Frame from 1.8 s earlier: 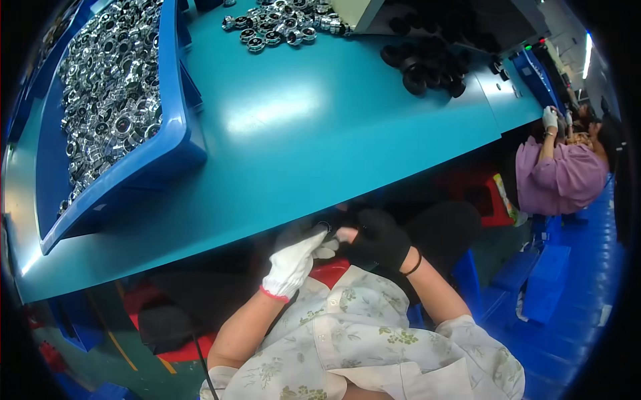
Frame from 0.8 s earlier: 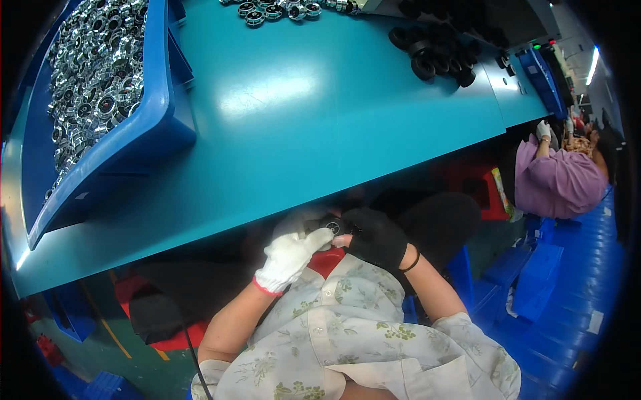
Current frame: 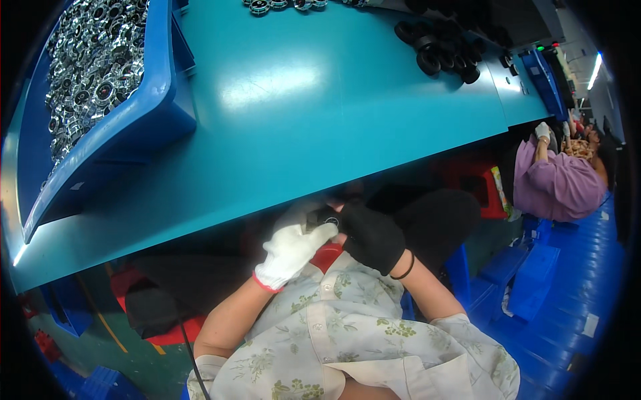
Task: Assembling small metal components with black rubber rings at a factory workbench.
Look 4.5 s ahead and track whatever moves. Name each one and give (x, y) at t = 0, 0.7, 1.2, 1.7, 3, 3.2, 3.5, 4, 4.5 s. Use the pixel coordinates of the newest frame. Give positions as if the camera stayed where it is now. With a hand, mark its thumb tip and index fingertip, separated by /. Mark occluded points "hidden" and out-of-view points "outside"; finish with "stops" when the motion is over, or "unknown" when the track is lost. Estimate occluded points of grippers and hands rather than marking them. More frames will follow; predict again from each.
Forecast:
black rubber ring: hidden hidden hidden hidden (339, 224) (339, 225) (341, 221) (331, 219) (329, 213)
left hand: (334, 229)/(333, 207) (331, 235)/(323, 205) (317, 227)/(316, 214) (310, 203)/(309, 197) (322, 226)/(328, 211) (323, 229)/(331, 213) (323, 226)/(332, 211) (326, 221)/(329, 203) (325, 219)/(327, 201)
right hand: (337, 238)/(338, 211) (333, 240)/(338, 222) (329, 237)/(348, 221) (365, 206)/(369, 197) (341, 246)/(349, 205) (344, 243)/(354, 206) (346, 239)/(354, 202) (335, 24)/(336, 10) (329, 46)/(326, 33)

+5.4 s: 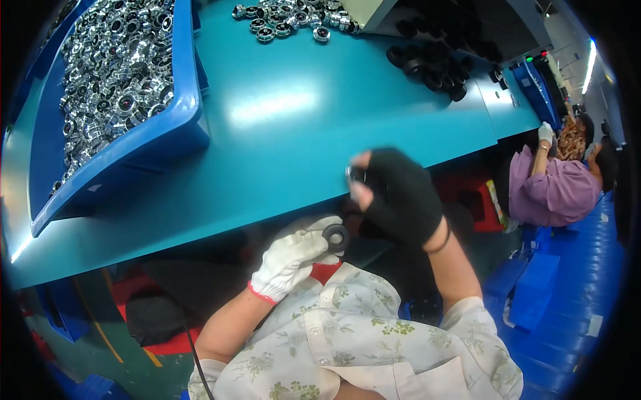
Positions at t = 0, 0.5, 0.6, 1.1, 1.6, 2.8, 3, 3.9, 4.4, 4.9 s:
black rubber ring: (335, 238) (330, 232) (330, 231) (323, 231) (320, 236) (325, 232) (318, 230) (322, 237) (333, 237) (329, 234)
chrome metal hub: (356, 175) (339, 238) (339, 237) (333, 237) (327, 236) hidden hidden (325, 240) (334, 237) (334, 237)
left hand: (321, 239)/(332, 226) (329, 247)/(332, 226) (327, 249)/(327, 227) (339, 246)/(332, 229) (331, 246)/(327, 239) (330, 243)/(329, 230) (327, 246)/(327, 228) (334, 244)/(335, 240) (332, 242)/(336, 247) (330, 246)/(326, 225)
right hand: (361, 188)/(361, 165) (345, 250)/(344, 233) (345, 249)/(344, 231) (342, 248)/(336, 225) (338, 242)/(336, 229) (330, 249)/(338, 232) (331, 253)/(335, 233) (334, 254)/(331, 233) (340, 252)/(339, 224) (339, 240)/(337, 235)

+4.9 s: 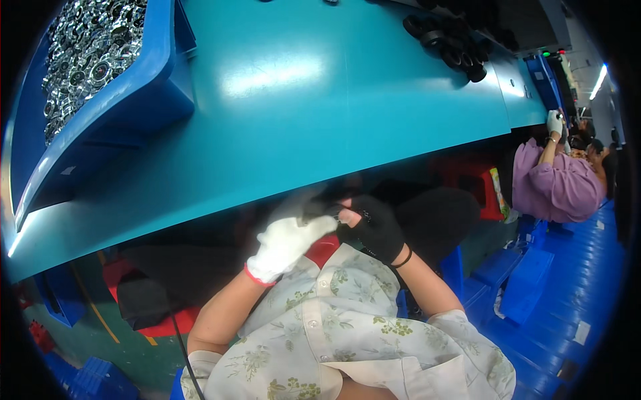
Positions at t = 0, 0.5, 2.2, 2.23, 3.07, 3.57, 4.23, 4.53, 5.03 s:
black rubber ring: hidden hidden (340, 223) (340, 224) (338, 222) (332, 218) (323, 204) (323, 203) (334, 210)
chrome metal hub: (330, 1) (330, 1) (330, 1) (330, 1) (330, 1) (330, 1) outside (352, 26) (345, 216)
left hand: (329, 226)/(326, 203) (317, 213)/(330, 214) (318, 218)/(329, 204) (318, 218)/(328, 204) (318, 214)/(330, 205) (314, 211)/(328, 208) (313, 207)/(317, 191) (313, 207)/(321, 191) (319, 214)/(329, 201)
right hand: (340, 220)/(337, 214) (344, 235)/(349, 198) (355, 236)/(355, 235) (355, 236)/(355, 235) (348, 226)/(348, 208) (344, 233)/(341, 222) (331, 7)/outside (356, 26)/(363, 25) (353, 230)/(355, 208)

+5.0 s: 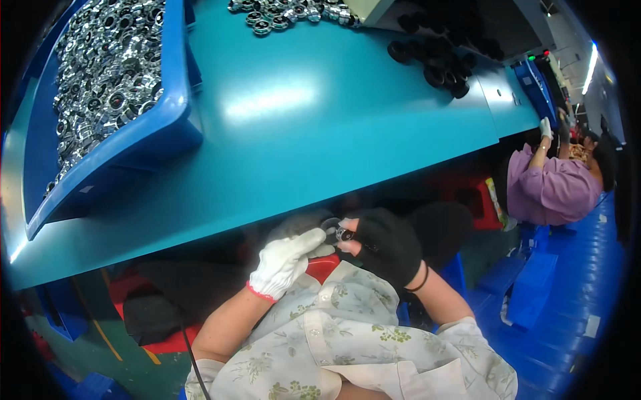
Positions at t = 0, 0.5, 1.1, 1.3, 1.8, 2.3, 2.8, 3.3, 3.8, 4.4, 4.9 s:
black rubber ring: (330, 229) (327, 230) (322, 234) (321, 237) (322, 224) (316, 230) (329, 234) (320, 233) (319, 234) (327, 235) (333, 235)
chrome metal hub: (340, 234) (332, 235) (329, 236) (326, 237) (324, 235) (321, 233) (330, 235) (323, 235) (322, 236) (329, 234) (333, 235)
left hand: (317, 234)/(326, 221) (321, 237)/(324, 221) (331, 244)/(328, 229) (328, 242)/(325, 231) (325, 231)/(325, 218) (328, 241)/(323, 216) (330, 248)/(324, 218) (330, 246)/(324, 225) (328, 249)/(320, 215) (327, 249)/(320, 218) (323, 243)/(324, 217)
right hand: (348, 246)/(348, 226) (339, 245)/(337, 228) (336, 244)/(333, 227) (333, 245)/(330, 231) (330, 242)/(334, 222) (326, 251)/(330, 231) (333, 252)/(332, 228) (328, 252)/(328, 230) (330, 257)/(328, 230) (329, 251)/(330, 227) (331, 255)/(329, 225)

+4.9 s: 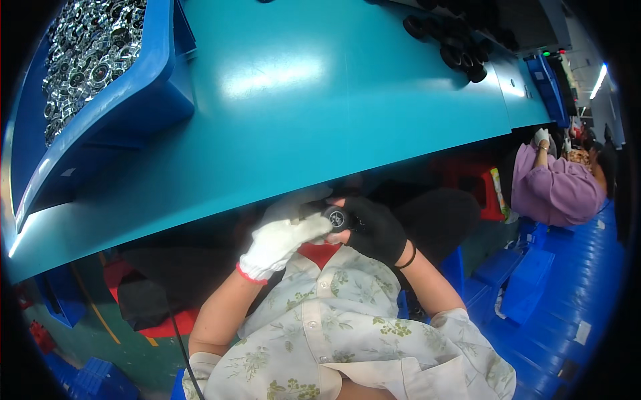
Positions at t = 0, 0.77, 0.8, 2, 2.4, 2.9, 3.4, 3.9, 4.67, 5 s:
black rubber ring: (337, 218) (320, 207) (313, 202) hidden hidden hidden hidden hidden hidden hidden
chrome metal hub: (337, 218) (320, 205) (320, 205) hidden hidden hidden hidden hidden hidden hidden
black rubber ring: hidden hidden hidden (387, 198) (350, 220) (338, 219) (331, 208) (333, 211) (335, 213) (327, 217)
chrome metal hub: hidden hidden hidden hidden hidden hidden hidden (351, 21) (346, 220) (334, 220)
left hand: (326, 226)/(328, 198) (311, 209)/(311, 196) (305, 202)/(304, 191) (320, 210)/(325, 196) (323, 222)/(334, 210) (326, 222)/(335, 207) (327, 214)/(327, 195) (332, 214)/(333, 197) (330, 226)/(338, 211) (338, 231)/(339, 213)
right hand: (333, 239)/(333, 207) (355, 191)/(342, 216) (357, 194)/(343, 215) (413, 190)/(384, 196) (351, 239)/(359, 207) (346, 239)/(348, 207) outside (355, 24)/(357, 23) (352, 232)/(352, 215) (343, 233)/(343, 213)

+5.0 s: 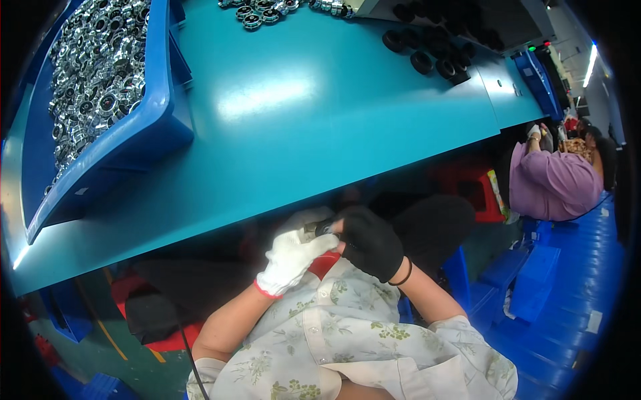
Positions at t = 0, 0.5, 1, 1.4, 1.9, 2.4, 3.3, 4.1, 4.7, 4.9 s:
black rubber ring: (322, 229) (322, 231) (318, 228) (323, 222) (318, 219) (316, 219) (321, 222) (317, 225) (332, 226) (336, 228)
chrome metal hub: (329, 231) (327, 234) (326, 228) (326, 223) (323, 219) (324, 222) (324, 226) (329, 225) (332, 225) (336, 227)
left hand: (333, 242)/(334, 224) (330, 242)/(323, 231) (327, 231)/(317, 224) (324, 225)/(324, 212) (321, 229)/(321, 216) (323, 240)/(322, 221) (329, 238)/(321, 209) (328, 236)/(323, 209) (324, 229)/(323, 207) (310, 219)/(314, 205)
right hand: (339, 243)/(337, 224) (335, 237)/(331, 225) (326, 240)/(329, 229) (325, 234)/(339, 228) (327, 237)/(343, 232) (325, 240)/(336, 230) (327, 242)/(338, 226) (326, 251)/(332, 232) stops

